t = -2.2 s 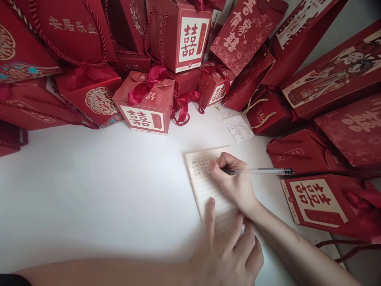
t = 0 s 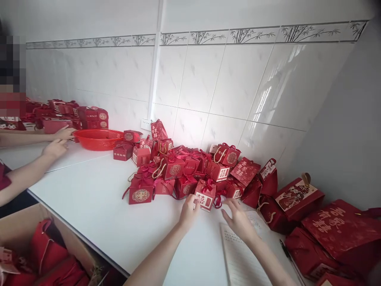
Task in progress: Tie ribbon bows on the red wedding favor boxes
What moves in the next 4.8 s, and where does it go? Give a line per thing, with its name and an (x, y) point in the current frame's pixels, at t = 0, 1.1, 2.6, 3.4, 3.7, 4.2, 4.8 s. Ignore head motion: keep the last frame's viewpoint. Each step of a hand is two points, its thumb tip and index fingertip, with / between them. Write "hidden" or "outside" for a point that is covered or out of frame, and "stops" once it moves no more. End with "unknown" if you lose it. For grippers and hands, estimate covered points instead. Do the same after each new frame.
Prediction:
red favor box with ribbon and cream double-happiness label: (205, 195) (216, 219) (215, 227) (219, 224) (222, 224) (218, 226) (217, 231)
left hand: (197, 201)/(200, 203) (213, 211)/(211, 198) (194, 193)/(192, 195) (228, 173)/(229, 165) (238, 168)/(241, 165) (220, 197)/(212, 194) (208, 219)/(201, 216)
right hand: (224, 208)/(221, 204) (225, 232)/(232, 204) (244, 210)/(245, 215) (247, 171)/(246, 166) (248, 168)/(246, 170) (225, 211)/(238, 217) (228, 227)/(231, 223)

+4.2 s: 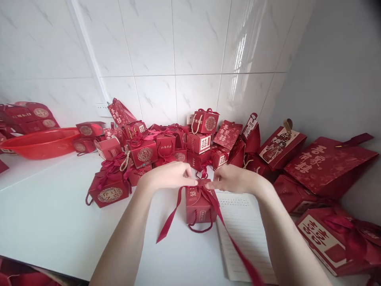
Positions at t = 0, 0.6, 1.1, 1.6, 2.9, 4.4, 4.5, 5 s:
red favor box with ribbon and cream double-happiness label: (201, 203) (201, 207) (186, 261) outside outside (187, 278) (186, 281) outside
left hand: (197, 173)/(188, 173) (189, 199)/(181, 199) (170, 253)/(157, 262) (163, 255)/(152, 271) (169, 254)/(155, 264) (163, 255)/(154, 263) (163, 255)/(153, 265) (146, 244)/(146, 246)
right hand: (204, 187)/(220, 188) (213, 200)/(215, 196) (199, 225)/(211, 224) (209, 226)/(222, 233) (205, 226)/(216, 236) (205, 235)/(218, 240) (204, 236)/(217, 244) (219, 213)/(221, 222)

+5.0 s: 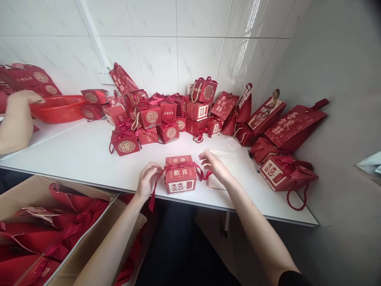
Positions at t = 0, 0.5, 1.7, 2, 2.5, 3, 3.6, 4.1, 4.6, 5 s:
red favor box with ribbon and cream double-happiness label: (180, 175) (180, 175) (180, 175) (180, 175) (180, 175) (178, 179) (173, 185) (166, 192) (169, 190) (170, 192)
left hand: (157, 169)/(156, 172) (206, 209)/(210, 202) (205, 226)/(218, 231) (204, 226)/(219, 233) (160, 169)/(163, 171) (161, 170)/(151, 181) (124, 147)/(131, 152) (152, 114)/(168, 114) (156, 122)/(169, 112) (160, 122)/(174, 112)
right hand: (205, 152)/(206, 159) (228, 151)/(223, 156) (236, 157)/(230, 167) (235, 158)/(229, 170) (201, 156)/(199, 159) (192, 170)/(201, 178) (222, 147)/(225, 156) (204, 127)/(181, 124) (186, 126)/(187, 106) (187, 112)/(187, 122)

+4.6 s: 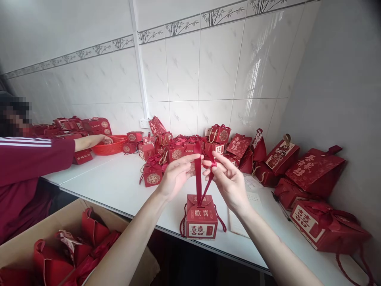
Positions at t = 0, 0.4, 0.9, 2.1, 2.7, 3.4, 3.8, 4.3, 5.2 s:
left hand: (192, 163)/(201, 155) (196, 163)/(205, 156) (169, 165)/(159, 186) (190, 211)/(181, 219) (192, 199)/(184, 208) (188, 198)/(191, 203) (187, 201)/(188, 205) (183, 197)/(187, 201) (196, 192)/(201, 196)
right hand: (213, 166)/(212, 151) (214, 157)/(213, 162) (244, 162)/(232, 178) (215, 211)/(219, 217) (199, 200)/(197, 203) (197, 200)/(189, 202) (196, 200)/(196, 196) (196, 198)/(195, 194) (198, 201)/(195, 187)

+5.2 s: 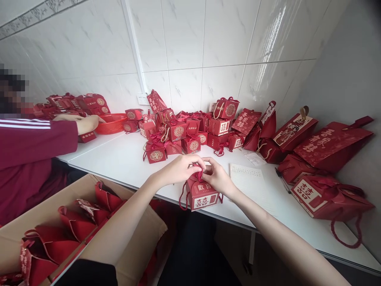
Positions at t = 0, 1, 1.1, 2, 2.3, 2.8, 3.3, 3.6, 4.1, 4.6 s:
left hand: (199, 168)/(204, 171) (196, 175)/(196, 177) (197, 178)/(197, 179) (196, 175)/(199, 181) (196, 172)/(197, 183) (193, 170)/(195, 180) (190, 179)/(186, 190) (191, 181)/(188, 190) (190, 182)/(181, 190) (190, 181)/(185, 187)
right hand: (200, 176)/(198, 163) (198, 175)/(200, 165) (198, 174)/(200, 165) (202, 176)/(200, 175) (204, 176)/(204, 174) (204, 179)/(203, 181) (217, 181)/(214, 183) (210, 178)/(219, 190) (209, 182)/(212, 185) (204, 171)/(206, 174)

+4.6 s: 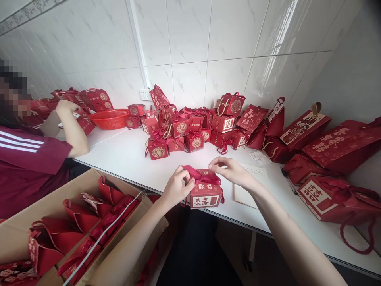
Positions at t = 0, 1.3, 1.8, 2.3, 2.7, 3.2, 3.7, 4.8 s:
red favor box with ribbon and cream double-happiness label: (205, 190) (217, 185) (220, 185) (219, 181) (214, 179) (214, 181) (217, 180) (220, 184)
left hand: (193, 179)/(187, 185) (217, 174)/(221, 176) (221, 179)/(221, 179) (218, 172)/(221, 173) (207, 174)/(200, 180) (208, 178)/(202, 183) (206, 171)/(199, 181) (205, 171)/(202, 175)
right hand: (207, 170)/(209, 172) (232, 183)/(235, 194) (230, 164)/(234, 168) (215, 188)/(224, 190) (220, 181)/(223, 186) (224, 177)/(228, 189) (232, 177)/(237, 191) (235, 180)/(242, 175)

